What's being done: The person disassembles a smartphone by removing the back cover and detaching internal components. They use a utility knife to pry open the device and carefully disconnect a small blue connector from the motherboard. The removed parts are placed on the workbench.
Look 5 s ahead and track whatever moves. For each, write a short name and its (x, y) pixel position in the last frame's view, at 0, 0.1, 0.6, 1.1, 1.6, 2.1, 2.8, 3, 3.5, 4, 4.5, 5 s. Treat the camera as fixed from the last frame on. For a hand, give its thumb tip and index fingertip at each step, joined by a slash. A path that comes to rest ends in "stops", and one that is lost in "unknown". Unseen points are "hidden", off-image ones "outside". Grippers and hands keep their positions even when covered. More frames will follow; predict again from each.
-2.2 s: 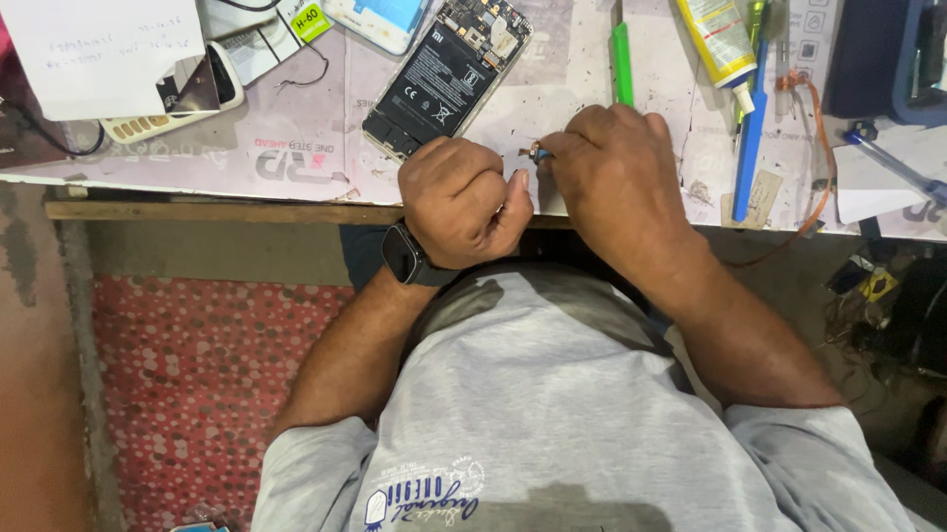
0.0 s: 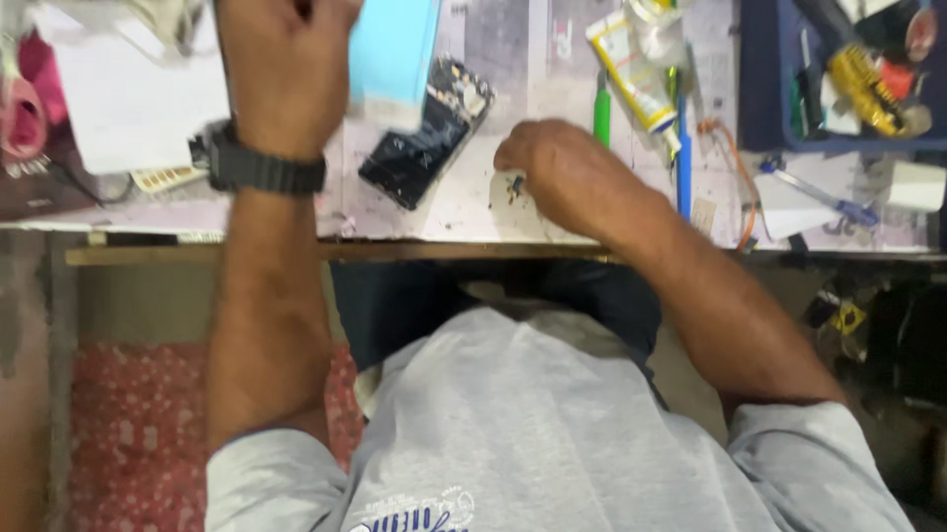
blue phone back cover: (392, 52) (379, 36) (366, 149) (371, 154) (500, 196) (503, 211) (519, 217) (521, 220) (524, 221) stops
small blue fingerprint sensor with flex connector: (515, 186) (515, 186) (515, 186) (534, 191) (561, 198) (533, 169) (525, 184) (526, 186) (529, 185) stops
left hand: outside (347, 32)/(338, 25) (348, 137)/(345, 117) (353, 149)/(349, 126) (470, 210)/(464, 190) (478, 226)/(466, 204) (502, 239)/(487, 215) (503, 242)/(488, 218) (510, 245)/(494, 218) stops
right hand: (538, 176)/(504, 165) (536, 175)/(494, 166) (525, 185)/(494, 183) (539, 199)/(528, 199) (566, 210)/(572, 195) (545, 184)/(556, 166) (539, 194)/(535, 185) (538, 200)/(534, 191) (544, 204)/(531, 184) (545, 216)/(528, 175) (551, 225)/(527, 180) (536, 241)/(530, 184)

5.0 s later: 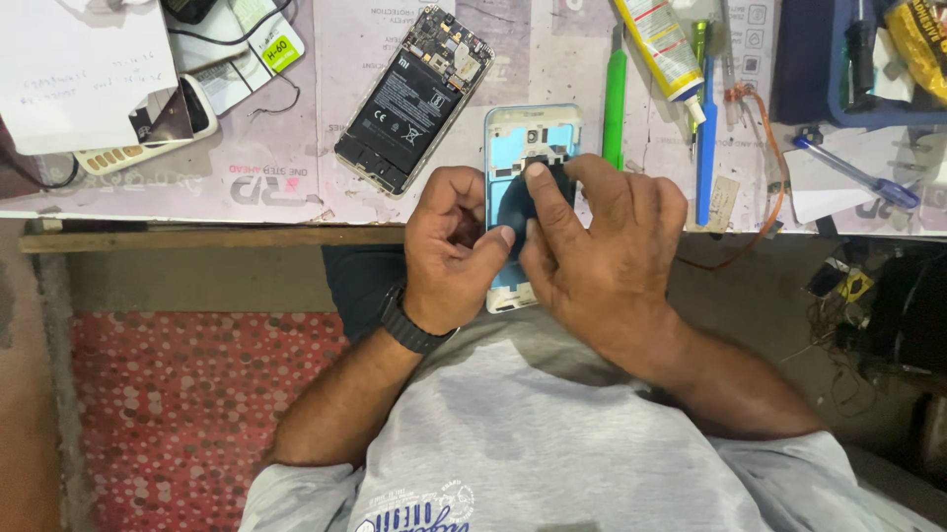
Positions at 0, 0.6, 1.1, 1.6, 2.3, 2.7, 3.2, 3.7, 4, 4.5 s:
blue phone back cover: (530, 207) (525, 206) (541, 214) (552, 214) (549, 217) (529, 202) (542, 186) (615, 205) (617, 205) (533, 201)
small blue fingerprint sensor with flex connector: (536, 164) (527, 166) (543, 177) (553, 181) (550, 180) (531, 166) (544, 146) (616, 174) (619, 173) (521, 191)
left hand: (509, 230)/(489, 201) (501, 229)/(487, 191) (517, 234)/(504, 202) (532, 243)/(515, 213) (526, 238)/(513, 207) (512, 227)/(493, 201) (540, 230)/(520, 174) (605, 334)/(586, 247) (595, 320)/(567, 246) (539, 229)/(538, 202)
right hand: (536, 230)/(530, 169) (550, 224)/(563, 169) (557, 186)/(604, 102) (556, 184)/(572, 141) (581, 185)/(585, 122) (587, 207)/(593, 175) (527, 241)/(548, 154) (693, 205)/(580, 150) (698, 204)/(585, 160) (532, 261)/(545, 181)

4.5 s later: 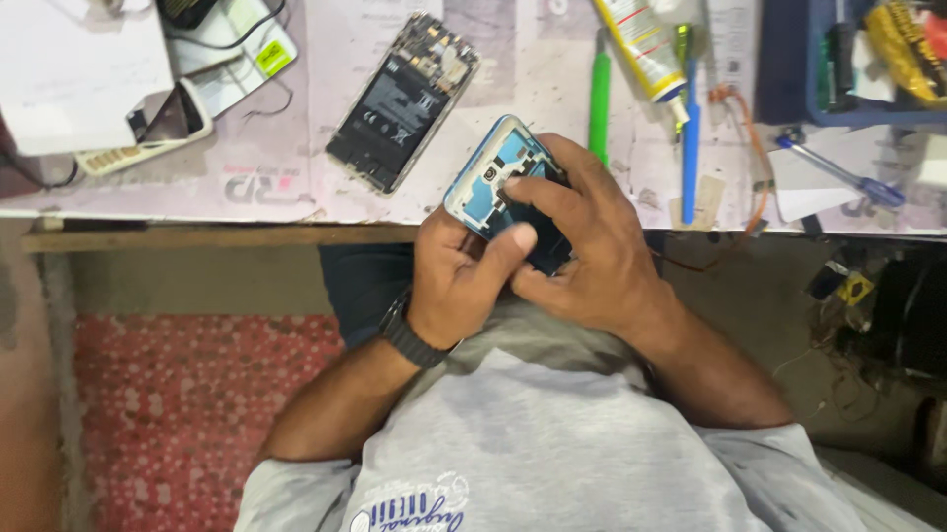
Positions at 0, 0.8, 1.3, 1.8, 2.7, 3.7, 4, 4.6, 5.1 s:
blue phone back cover: (518, 199) (511, 210) (504, 211) (505, 223) outside (270, 59) stops
small blue fingerprint sensor with flex connector: (506, 189) (504, 199) (493, 190) (499, 197) (533, 176) (534, 155) (537, 168) (531, 217) (514, 182)
green-handled utility knife: (599, 103) (599, 103) (599, 103) (599, 103) (599, 103) (599, 103) (599, 103) (599, 103) (598, 125)
left hand: (523, 226)/(523, 200) (509, 233)/(506, 188) (493, 214)/(492, 186) (500, 224)/(499, 186) outside (464, 169)/(465, 143) (498, 179)/(513, 176) (519, 226)/(526, 223) (505, 183)/(504, 183)
right hand: (518, 258)/(527, 179) (522, 206)/(534, 185) (517, 210)/(531, 178) (513, 214)/(519, 189) (539, 188)/(532, 155) (551, 152)/(545, 134) (553, 168)/(554, 167) (539, 219)/(531, 227) (589, 136)/(585, 87)

